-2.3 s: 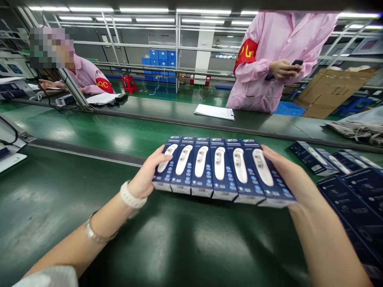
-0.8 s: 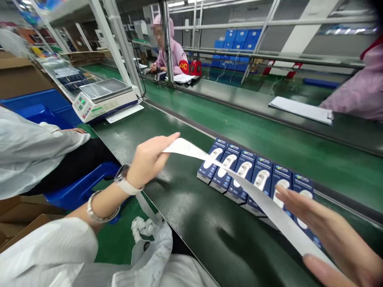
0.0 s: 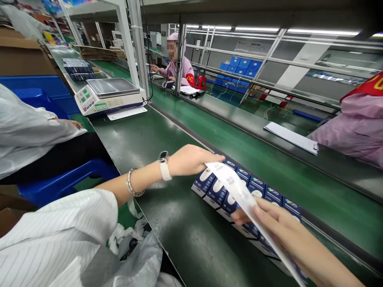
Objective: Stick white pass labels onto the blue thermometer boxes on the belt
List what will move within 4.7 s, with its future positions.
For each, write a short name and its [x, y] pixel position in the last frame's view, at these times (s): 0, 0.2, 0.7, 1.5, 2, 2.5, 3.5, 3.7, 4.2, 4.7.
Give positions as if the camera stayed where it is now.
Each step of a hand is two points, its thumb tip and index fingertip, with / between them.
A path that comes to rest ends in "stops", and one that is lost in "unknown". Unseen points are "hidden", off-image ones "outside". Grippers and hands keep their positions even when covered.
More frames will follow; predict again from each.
white strip of QC pass labels: [238, 191] [238, 196] [237, 203] [226, 205] [224, 198] [216, 174] [193, 208] [195, 209] [198, 205] [190, 209]
left hand: [210, 162]/[225, 160] [214, 169]/[230, 169] [208, 163]/[223, 159] [230, 174]/[233, 177] [234, 166]/[226, 179] [220, 149]/[219, 153] [204, 186]/[206, 193] [205, 188]/[207, 196] [204, 186]/[205, 193] [197, 186]/[198, 185]
right hand: [247, 204]/[234, 215] [242, 200]/[241, 230] [243, 202]/[234, 211] [234, 179]/[238, 169] [237, 167]/[234, 174] [227, 163]/[228, 157] [262, 207]/[258, 199] [233, 199]/[226, 186] [217, 202]/[206, 187] [206, 199]/[201, 189]

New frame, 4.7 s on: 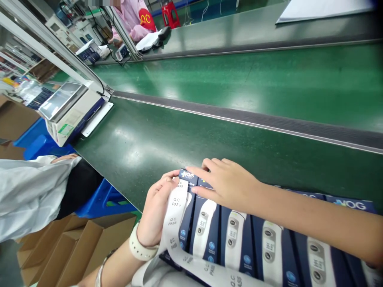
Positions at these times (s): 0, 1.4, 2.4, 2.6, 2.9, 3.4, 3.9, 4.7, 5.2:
white strip of QC pass labels: [175, 211] [211, 215] [213, 209] [213, 210] [213, 219] [214, 220] [213, 220] [212, 225] [220, 243]
left hand: [178, 179]/[183, 174] [206, 191]/[207, 205] [206, 187]/[206, 208] [206, 188]/[207, 209] [206, 193]/[211, 209] [206, 193]/[214, 204] [206, 194]/[214, 206] [207, 196]/[212, 210] [214, 203]/[219, 211]
right hand: [196, 189]/[191, 174] [224, 196]/[234, 206] [230, 195]/[218, 178] [227, 188]/[219, 178] [221, 163]/[222, 165] [221, 178]/[215, 172] [229, 190]/[210, 178] [224, 188]/[207, 177] [237, 205]/[230, 191]

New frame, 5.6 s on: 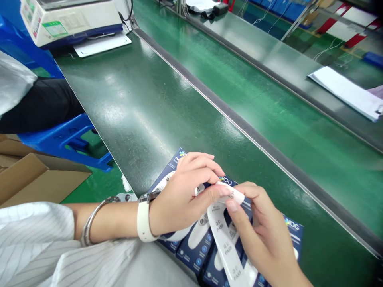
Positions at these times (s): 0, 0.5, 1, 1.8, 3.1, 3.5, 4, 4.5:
white strip of QC pass labels: [220, 219] [228, 223] [229, 224] [227, 231] [231, 233] [251, 236] [255, 234] [253, 233]
left hand: [227, 190]/[222, 195] [237, 197]/[237, 190] [232, 188]/[236, 195] [239, 176]/[238, 177] [230, 182]/[220, 176] [263, 202]/[253, 198] [258, 194]/[249, 202] [257, 196]/[255, 200]
right hand: [231, 202]/[228, 199] [234, 198]/[234, 194] [234, 201]/[234, 199] [229, 219]/[230, 222] [235, 216]/[236, 224] [263, 205]/[259, 221] [251, 205]/[253, 217] [248, 205]/[256, 223]

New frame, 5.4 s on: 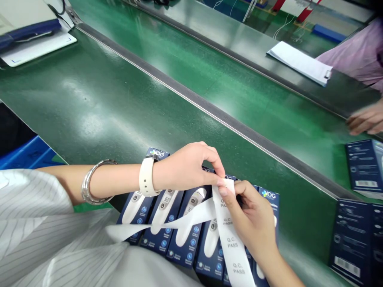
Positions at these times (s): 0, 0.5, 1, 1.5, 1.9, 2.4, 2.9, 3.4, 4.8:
white strip of QC pass labels: [227, 217] [234, 224] [231, 228] [225, 225] [228, 226] [246, 231] [245, 230] [247, 233] [243, 236]
left hand: [225, 181]/[223, 182] [231, 167]/[229, 170] [233, 171]/[229, 175] [233, 161]/[231, 158] [224, 180]/[229, 177] [259, 197]/[251, 188] [254, 188]/[244, 193] [259, 194]/[251, 196] [254, 172]/[251, 172]
right hand: [222, 190]/[229, 201] [232, 206]/[247, 226] [230, 214]/[236, 224] [222, 210]/[228, 217] [226, 211]/[228, 219] [247, 202]/[255, 221] [247, 204]/[251, 187] [249, 203]/[248, 209] [244, 216]/[253, 231]

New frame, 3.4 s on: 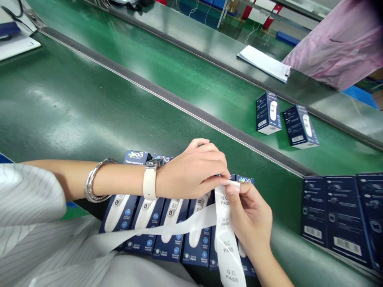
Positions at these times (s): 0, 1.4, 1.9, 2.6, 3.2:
white strip of QC pass labels: [225, 217] [225, 222] [237, 224] [239, 223] [241, 223]
left hand: [230, 179]/[226, 183] [230, 162]/[229, 163] [233, 175]/[217, 173] [246, 184]/[238, 191] [246, 177]/[244, 185]
right hand: [227, 190]/[228, 196] [225, 203]/[233, 216] [239, 201]/[242, 214] [241, 199]/[238, 196] [246, 200]/[251, 218]

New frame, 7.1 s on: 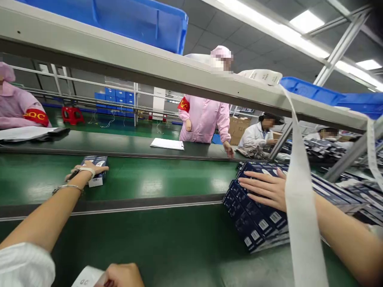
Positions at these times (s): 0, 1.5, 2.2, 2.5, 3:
white strip of QC pass labels: [89, 277] outside outside outside outside
right hand: [101, 272]/[103, 273] [136, 275]/[126, 266] outside outside outside

